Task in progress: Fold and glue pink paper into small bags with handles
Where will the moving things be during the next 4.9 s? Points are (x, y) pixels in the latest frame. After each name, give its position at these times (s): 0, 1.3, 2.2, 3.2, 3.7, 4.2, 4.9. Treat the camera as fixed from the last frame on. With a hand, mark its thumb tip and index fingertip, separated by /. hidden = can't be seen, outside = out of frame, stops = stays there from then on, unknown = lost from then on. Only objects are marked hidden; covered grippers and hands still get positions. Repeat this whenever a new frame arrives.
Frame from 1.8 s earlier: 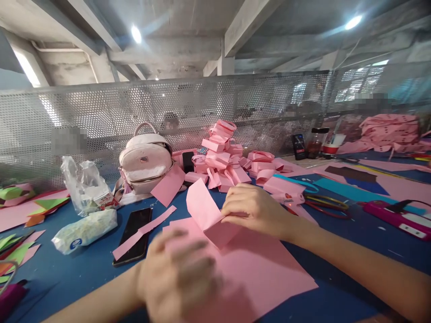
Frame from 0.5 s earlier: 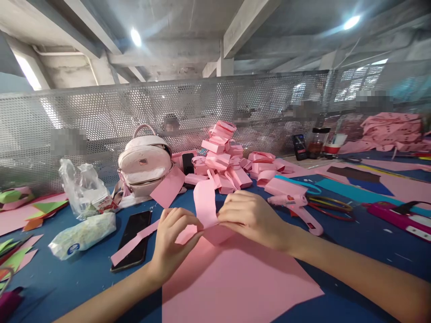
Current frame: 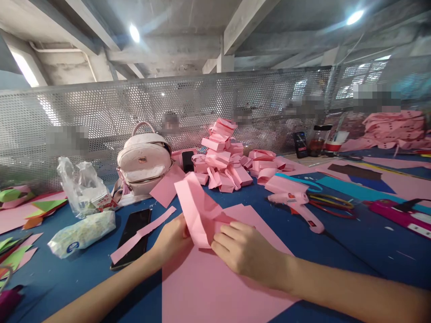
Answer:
partly folded pink paper bag: (201, 214) (213, 219) (212, 217) stops
right hand: (223, 241)/(225, 253) (234, 223)/(225, 223) (232, 238)/(222, 228) (230, 238)/(223, 234) (230, 239)/(223, 236) (230, 240)/(224, 239) (239, 234)/(225, 225)

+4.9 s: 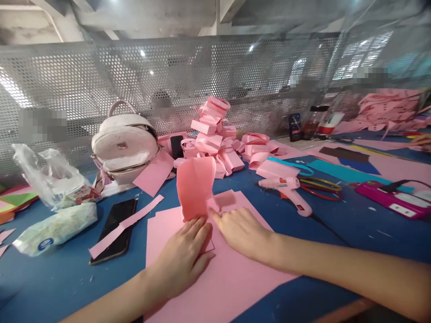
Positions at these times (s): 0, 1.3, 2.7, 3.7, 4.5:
partly folded pink paper bag: (200, 203) (192, 199) stops
left hand: (212, 252)/(213, 226) (196, 231)/(199, 224) (202, 213)/(213, 213) (204, 214)/(209, 217) (197, 221)/(213, 216)
right hand: (227, 221)/(214, 212) (226, 202)/(222, 202) (232, 211)/(222, 209) (232, 218)/(219, 216) (231, 214)/(224, 214)

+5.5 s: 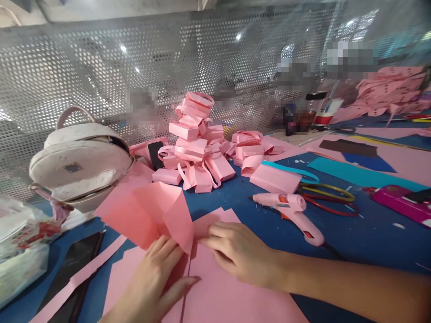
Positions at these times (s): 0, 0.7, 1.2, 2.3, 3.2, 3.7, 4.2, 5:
partly folded pink paper bag: (165, 229) (182, 222) (170, 230) (163, 226) (166, 227) (166, 250) (182, 261) (188, 267)
left hand: (193, 270)/(192, 256) (182, 250)/(185, 252) (185, 263)/(174, 273) (170, 254)/(170, 259) (147, 247)/(160, 251) unknown
right hand: (214, 249)/(201, 250) (211, 265)/(193, 263) (209, 264)/(190, 257) (218, 256)/(193, 238) (219, 262)/(197, 267) (217, 219)/(207, 204) (220, 244)/(203, 230) (211, 241)/(204, 221)

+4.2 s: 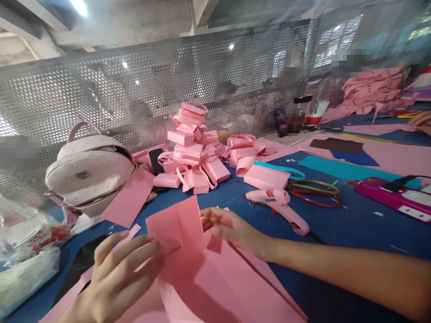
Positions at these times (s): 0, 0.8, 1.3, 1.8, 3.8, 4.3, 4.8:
partly folded pink paper bag: (178, 247) (185, 255) (168, 257) (177, 241) (171, 242) (171, 244) (175, 241)
right hand: (209, 230)/(197, 222) (204, 231)/(199, 216) (201, 246)/(197, 240) (203, 261)/(196, 252) (201, 274)/(186, 272) (199, 263)/(184, 265) (198, 274)/(191, 286)

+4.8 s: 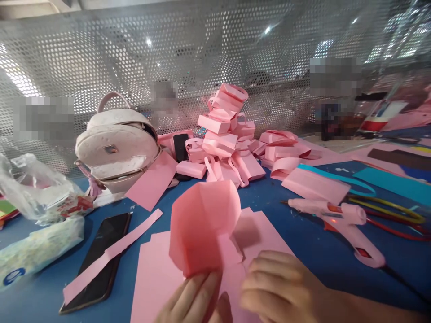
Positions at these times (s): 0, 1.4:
partly folded pink paper bag: (205, 240) (213, 233)
left hand: (211, 305)/(221, 291) (193, 306)/(230, 274)
right hand: (259, 301)/(242, 309) (239, 262)/(228, 259)

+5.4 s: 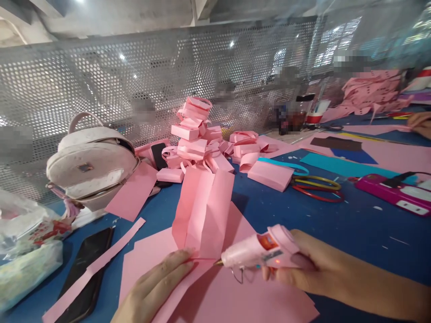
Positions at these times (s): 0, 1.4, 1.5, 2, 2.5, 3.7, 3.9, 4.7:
partly folded pink paper bag: (201, 229) (183, 229) (183, 229) (184, 228) (183, 229) (184, 228) stops
left hand: outside/(188, 263) (182, 308)/(196, 265) (180, 304)/(196, 265) (179, 298)/(195, 262) (175, 292)/(193, 259) (184, 313)/(194, 255) (184, 308)/(194, 256) (181, 290)/(194, 251)

